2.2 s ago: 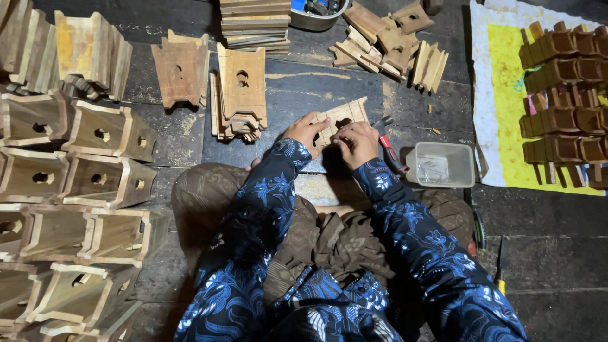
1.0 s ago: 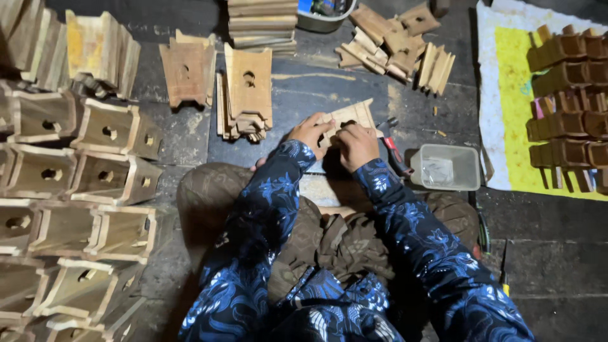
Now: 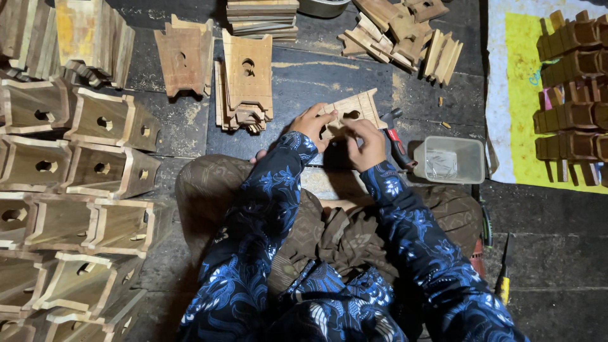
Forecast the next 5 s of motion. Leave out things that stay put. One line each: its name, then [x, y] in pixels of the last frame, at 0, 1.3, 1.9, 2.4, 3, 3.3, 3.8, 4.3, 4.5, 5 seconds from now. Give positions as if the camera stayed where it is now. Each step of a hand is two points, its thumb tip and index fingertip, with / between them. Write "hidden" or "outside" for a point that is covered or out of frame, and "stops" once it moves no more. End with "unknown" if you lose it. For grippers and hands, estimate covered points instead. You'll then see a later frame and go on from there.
right hand: [349, 134]/[341, 121] [340, 134]/[342, 133] [339, 134]/[341, 134] [341, 134]/[342, 135] [339, 133]/[340, 134] [339, 133]/[339, 131] [331, 129]/[335, 133] [346, 138]/[343, 127] [383, 144]/[387, 125] [398, 143]/[400, 139]

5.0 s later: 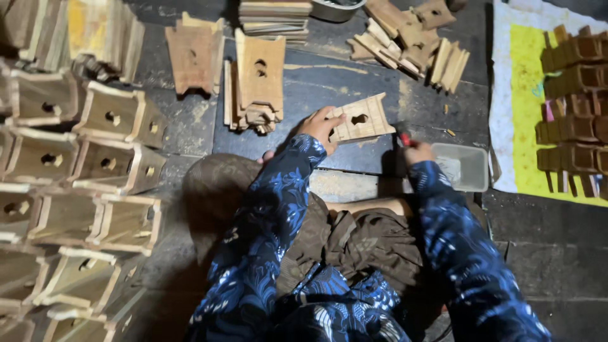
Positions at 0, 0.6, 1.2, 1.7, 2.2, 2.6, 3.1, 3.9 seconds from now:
claw hammer with red and black handle: [407, 142] [356, 144] [376, 168] [370, 158] [365, 145] [361, 148] [369, 146] [363, 147]
right hand: [402, 148]/[404, 144] [359, 159]/[355, 137] [373, 175]/[382, 160] [365, 163]/[374, 146] [362, 160]/[360, 134] [363, 163]/[362, 141] [367, 159]/[367, 136] [365, 155]/[366, 137]

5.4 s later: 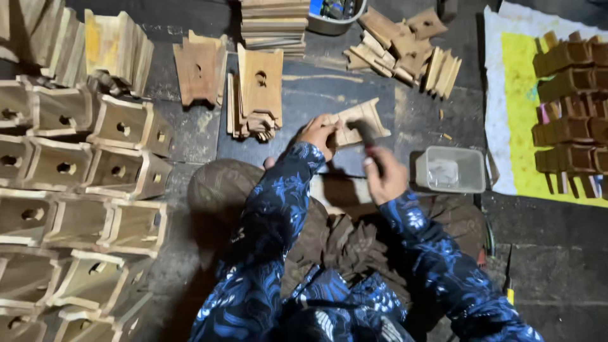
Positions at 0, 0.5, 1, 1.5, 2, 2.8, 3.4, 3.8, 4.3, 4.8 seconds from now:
notched wooden piece with keyhole cutout: [356, 124] [350, 130] [354, 125] [353, 126] [356, 126] [346, 139] [339, 145] [341, 148] [339, 147] [340, 136]
claw hammer with red and black handle: [371, 150] [364, 155] [366, 152] [366, 153] [372, 163] [357, 194] stops
left hand: [336, 149]/[340, 126] [333, 148]/[338, 128] [335, 144]/[339, 128] [335, 148]/[338, 122] [334, 146]/[336, 127] [332, 162]/[336, 120] [371, 159]/[359, 136] [369, 172]/[362, 158] [351, 177]/[344, 141] [339, 166]/[328, 130]
right hand: [362, 162]/[361, 151] [363, 163]/[362, 151] [365, 166]/[362, 161] [361, 167]/[360, 160] [366, 169]/[365, 159] [432, 158]/[433, 153] [431, 163]/[430, 164] [406, 155]/[411, 152] [409, 157]/[420, 148] [437, 151]/[439, 140]

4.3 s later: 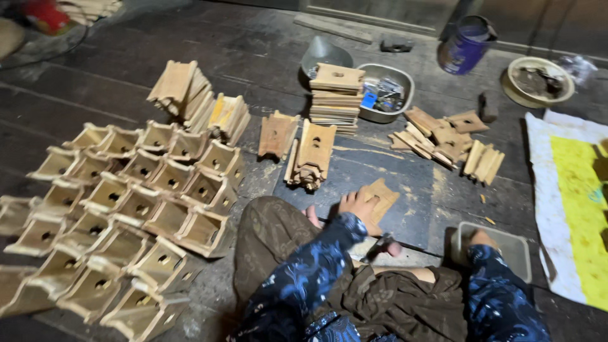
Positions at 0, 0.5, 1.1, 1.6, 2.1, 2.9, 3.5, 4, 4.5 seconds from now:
notched wooden piece with keyhole cutout: [371, 203] [374, 195] [384, 198] [385, 199] [384, 199] [385, 199] [386, 199] [387, 198] [378, 201]
left hand: [379, 231]/[377, 200] [370, 221]/[365, 188] [372, 219]/[377, 188] [371, 222]/[376, 192] stops
right hand: [452, 238]/[466, 232] [477, 231]/[480, 220] [392, 204]/[393, 198] [381, 213]/[383, 213] [381, 213]/[383, 214] [383, 213]/[377, 201] [382, 214]/[382, 203] [377, 218]/[376, 215] [380, 218]/[384, 190]

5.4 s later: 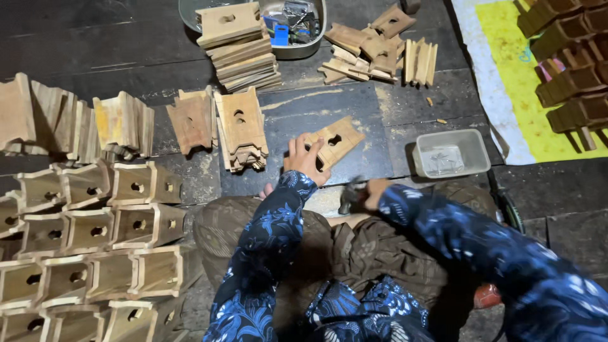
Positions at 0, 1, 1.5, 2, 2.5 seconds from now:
claw hammer with red and black handle: [359, 197] [361, 166] [361, 162] [364, 163] [352, 174]
right hand: [365, 212]/[365, 204] [362, 176]/[363, 159] [359, 175]/[358, 158] [364, 174]/[364, 158] [355, 185]/[356, 169]

